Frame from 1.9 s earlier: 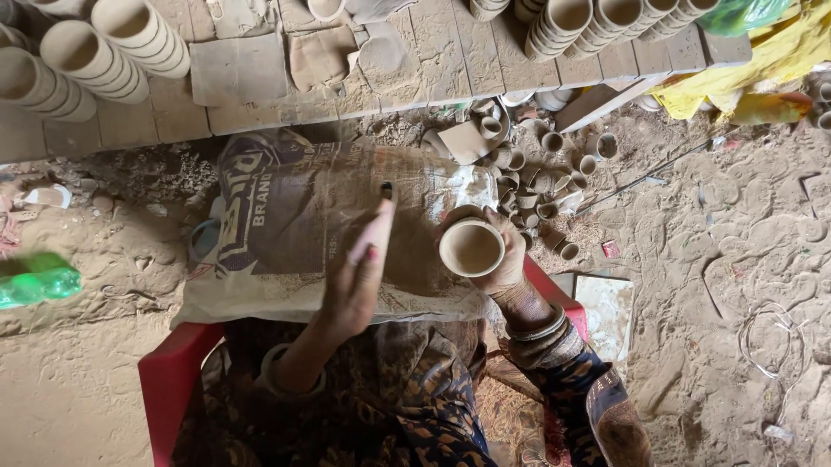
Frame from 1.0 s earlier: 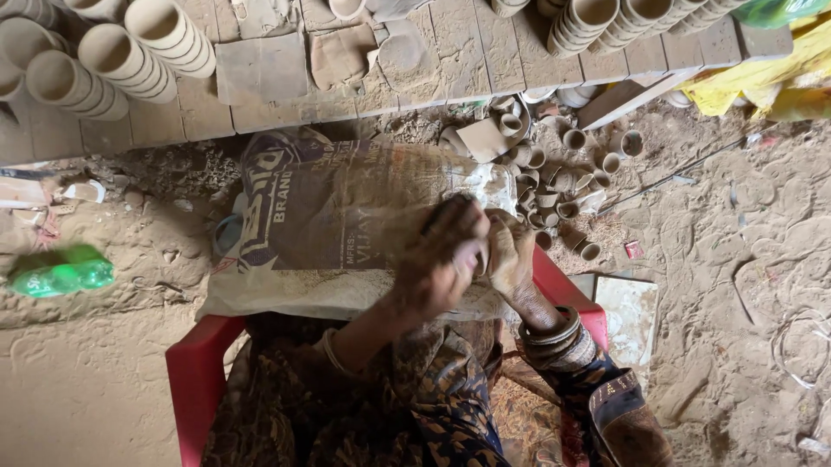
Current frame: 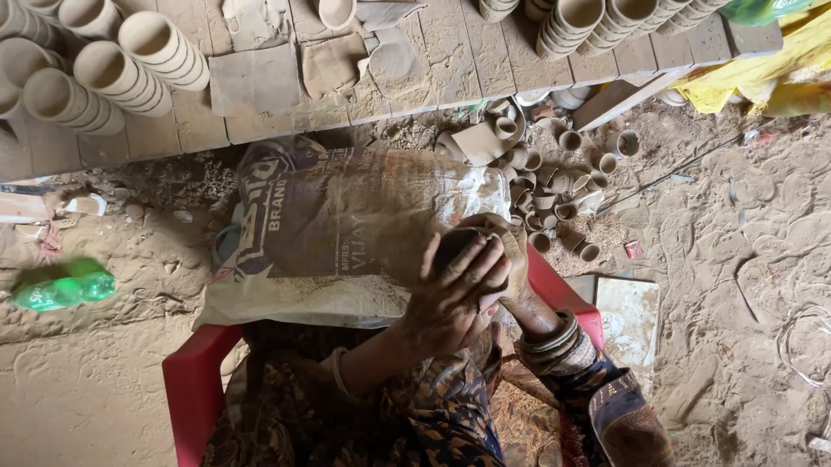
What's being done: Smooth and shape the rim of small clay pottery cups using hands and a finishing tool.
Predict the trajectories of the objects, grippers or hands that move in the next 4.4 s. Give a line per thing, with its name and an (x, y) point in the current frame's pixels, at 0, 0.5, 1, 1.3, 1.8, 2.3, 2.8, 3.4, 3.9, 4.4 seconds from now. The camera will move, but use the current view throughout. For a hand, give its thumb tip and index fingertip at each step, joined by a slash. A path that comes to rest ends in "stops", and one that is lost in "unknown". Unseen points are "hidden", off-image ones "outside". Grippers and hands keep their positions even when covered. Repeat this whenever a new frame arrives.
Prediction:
small clay cup: (491, 254) (483, 257) (490, 246) (506, 234) (509, 228) (501, 245) (477, 256) (484, 260) (504, 250) (489, 252)
piece of sandpaper: (465, 259) (449, 229) (390, 215) (418, 227) (470, 252) (422, 214) (434, 229) (452, 237) (409, 223) (467, 261)
left hand: (484, 276)/(498, 253) (469, 259)/(482, 236) (384, 235)/(398, 201) (412, 251)/(425, 210) (491, 278)/(504, 256) (426, 231)/(437, 201) (436, 258)/(447, 218) (458, 250)/(475, 227) (405, 254)/(418, 216) (479, 292)/(494, 262)
right hand: (466, 265)/(480, 237) (439, 257)/(453, 223) (520, 232)/(490, 224) (540, 206)/(494, 201) (553, 214)/(507, 206) (544, 213)/(501, 205) (501, 228)/(468, 224) (470, 252)/(477, 228) (524, 236)/(483, 226) (515, 222)/(474, 222)

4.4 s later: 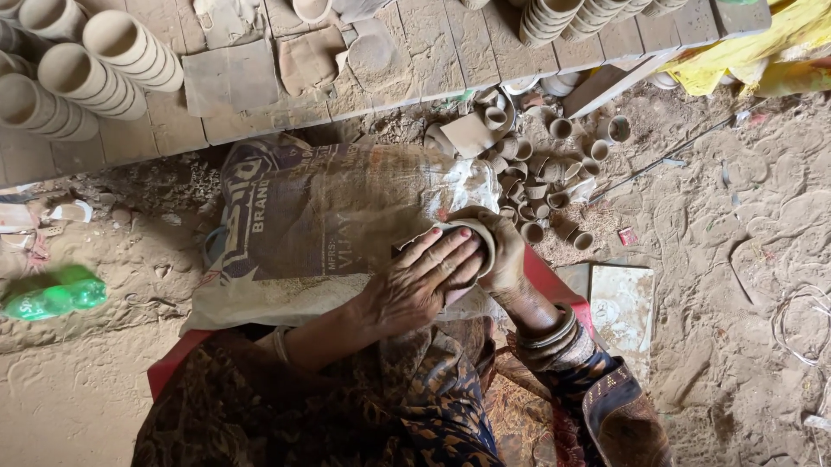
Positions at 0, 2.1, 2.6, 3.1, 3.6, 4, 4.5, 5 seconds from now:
small clay cup: (475, 245) (441, 250) (458, 251) (444, 245) (440, 259) (459, 235) (436, 264) (516, 223)
piece of sandpaper: (452, 256) (428, 278) (430, 271) (418, 264) (421, 295) (434, 250) (410, 264) (345, 225)
left hand: (465, 286)/(478, 255) (437, 296)/(438, 266) (442, 287)/(449, 282) (422, 268)/(424, 254) (433, 295)/(447, 276) (437, 270)/(443, 258) (427, 285)/(440, 267) (341, 246)/(345, 188)
right hand: (499, 214)/(458, 215) (442, 228)/(446, 221) (464, 226)/(453, 223) (444, 233)/(444, 213) (440, 245)/(448, 233) (403, 221)/(393, 209) (487, 214)/(474, 209) (558, 193)/(509, 181)

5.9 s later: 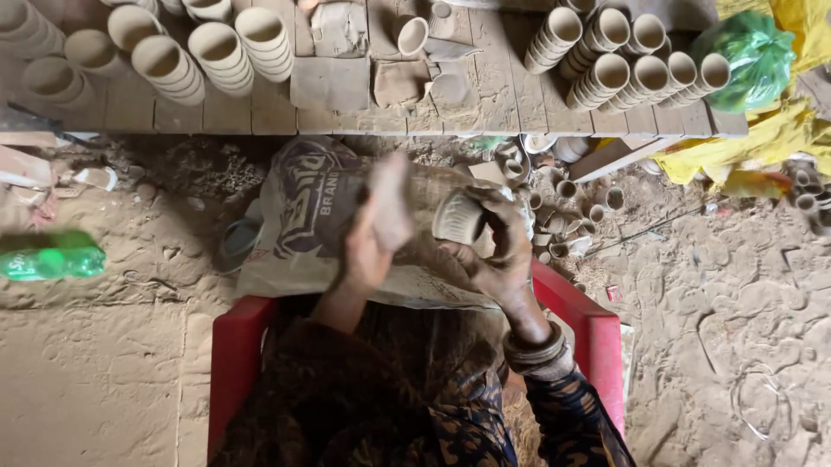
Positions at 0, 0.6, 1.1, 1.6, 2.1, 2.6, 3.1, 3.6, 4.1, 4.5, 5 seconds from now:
small clay cup: (460, 219) (457, 233) (427, 200) (428, 190) (391, 171) (389, 176) (463, 206) (441, 199) (469, 211) (463, 207) (455, 208)
piece of sandpaper: (390, 201) (289, 168) (324, 189) (331, 190) (333, 189) (348, 185) (342, 189) (341, 191) (344, 194) (339, 194) (409, 228)
left hand: (355, 201)/(383, 160) (261, 163)/(275, 144) (297, 177)/(315, 164) (304, 181)/(321, 169) (310, 179)/(330, 159) (320, 172)/(352, 155) (325, 182)/(335, 156) (325, 184)/(335, 162) (334, 190)/(342, 174) (340, 198)/(341, 211) (419, 260)/(426, 237)
right hand: (436, 253)/(473, 206) (489, 205)/(435, 204) (458, 171)/(426, 162) (455, 174)/(421, 168) (396, 176)/(394, 158) (384, 190)/(378, 177) (481, 165)/(440, 184) (475, 180)/(433, 172) (486, 178)/(450, 198) (489, 181)/(444, 182) (483, 192)/(445, 184)

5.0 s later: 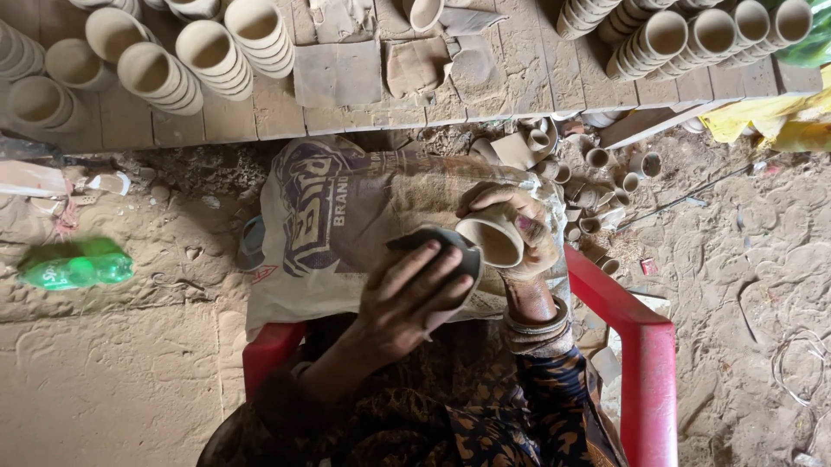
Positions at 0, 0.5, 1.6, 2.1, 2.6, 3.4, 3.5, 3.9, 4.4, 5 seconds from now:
small clay cup: (492, 239) (460, 241) (470, 234) (497, 223) (481, 231) (446, 236) (453, 233) (469, 213) (493, 242) (450, 252)
piece of sandpaper: (440, 263) (435, 255) (446, 270) (378, 247) (415, 237) (423, 247) (436, 255) (356, 226) (357, 234) (428, 263)
left hand: (453, 296)/(462, 276) (451, 283)/(461, 255) (432, 291)/(447, 273) (382, 267)/(389, 233) (407, 273)/(423, 243) (445, 268)/(445, 250) (441, 276)/(444, 259) (356, 255)/(358, 235) (362, 256)/(366, 253) (442, 289)/(457, 260)
right hand: (525, 222)/(479, 209) (475, 226)/(450, 215) (484, 208)/(456, 206) (521, 189)/(483, 176) (513, 196)/(483, 200) (440, 234)/(443, 220) (435, 230)/(434, 215) (510, 184)/(457, 178) (512, 203)/(464, 235) (478, 216)/(436, 225)

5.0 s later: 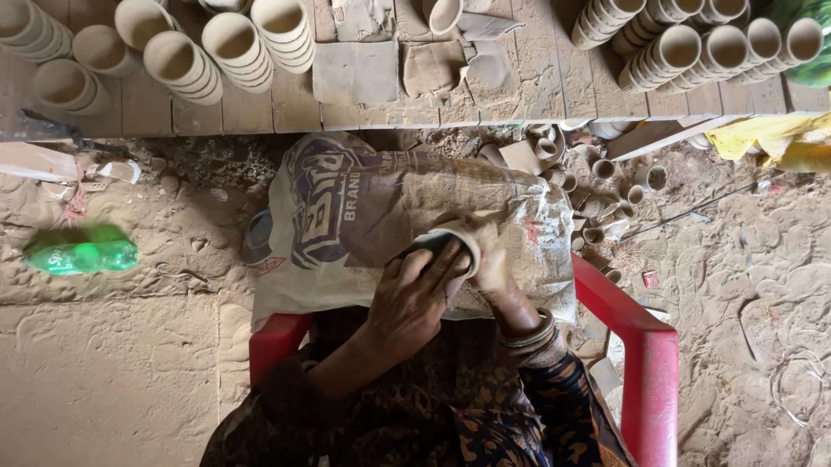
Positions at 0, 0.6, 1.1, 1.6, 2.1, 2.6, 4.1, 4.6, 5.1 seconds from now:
small clay cup: (456, 250) (453, 257) (447, 253) (449, 261) (451, 265) (495, 245) (426, 229) (421, 232) (423, 237)
piece of sandpaper: (434, 259) (437, 265) (433, 257) (436, 273) (437, 275) (329, 221) (381, 238) (391, 246) (398, 230)
left hand: (447, 286)/(463, 258) (436, 286)/(453, 266) (422, 293)/(447, 260) (433, 301)/(455, 268) (433, 294)/(453, 275) (339, 235)/(336, 211) (377, 252)/(379, 246) (388, 256)/(399, 246) (398, 252)/(412, 236)
right hand: (485, 216)/(443, 223) (447, 248)/(460, 219) (439, 262)/(443, 232) (465, 245)/(439, 240) (452, 250)/(446, 236) (522, 216)/(480, 214) (410, 260)/(421, 199) (402, 256)/(413, 213) (411, 267)/(429, 205)

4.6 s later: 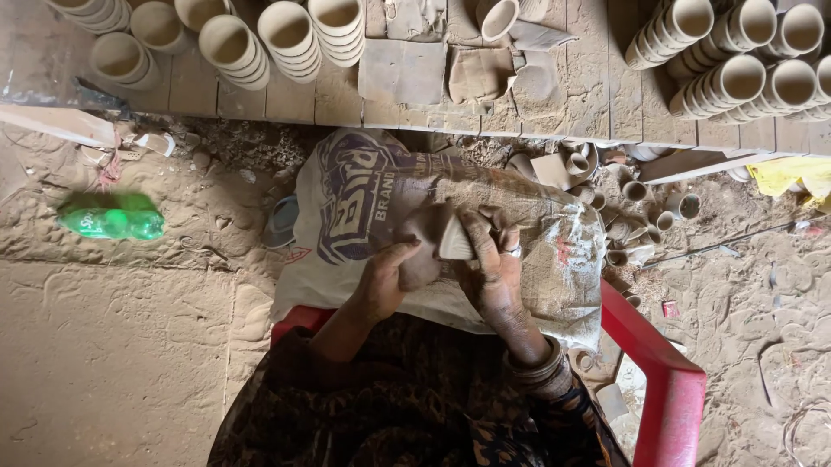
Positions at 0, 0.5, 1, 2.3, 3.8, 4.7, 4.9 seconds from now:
small clay cup: (458, 239) (459, 243) (461, 248) (456, 271) (468, 259) (464, 271) (470, 272)
piece of sandpaper: (421, 246) (429, 231) (420, 229) (441, 225) (437, 254) (448, 244) (445, 267)
left hand: (416, 256)/(429, 247) (426, 253)/(442, 238) (422, 245)/(443, 235) (457, 253)/(468, 220) (429, 246)/(456, 226) (450, 259)/(464, 254) (440, 254)/(467, 262)
right hand: (434, 259)/(456, 219) (442, 272)/(469, 212) (428, 276)/(492, 220) (445, 288)/(474, 260) (460, 295)/(469, 266) (472, 289)/(470, 275) (470, 312)/(471, 282)

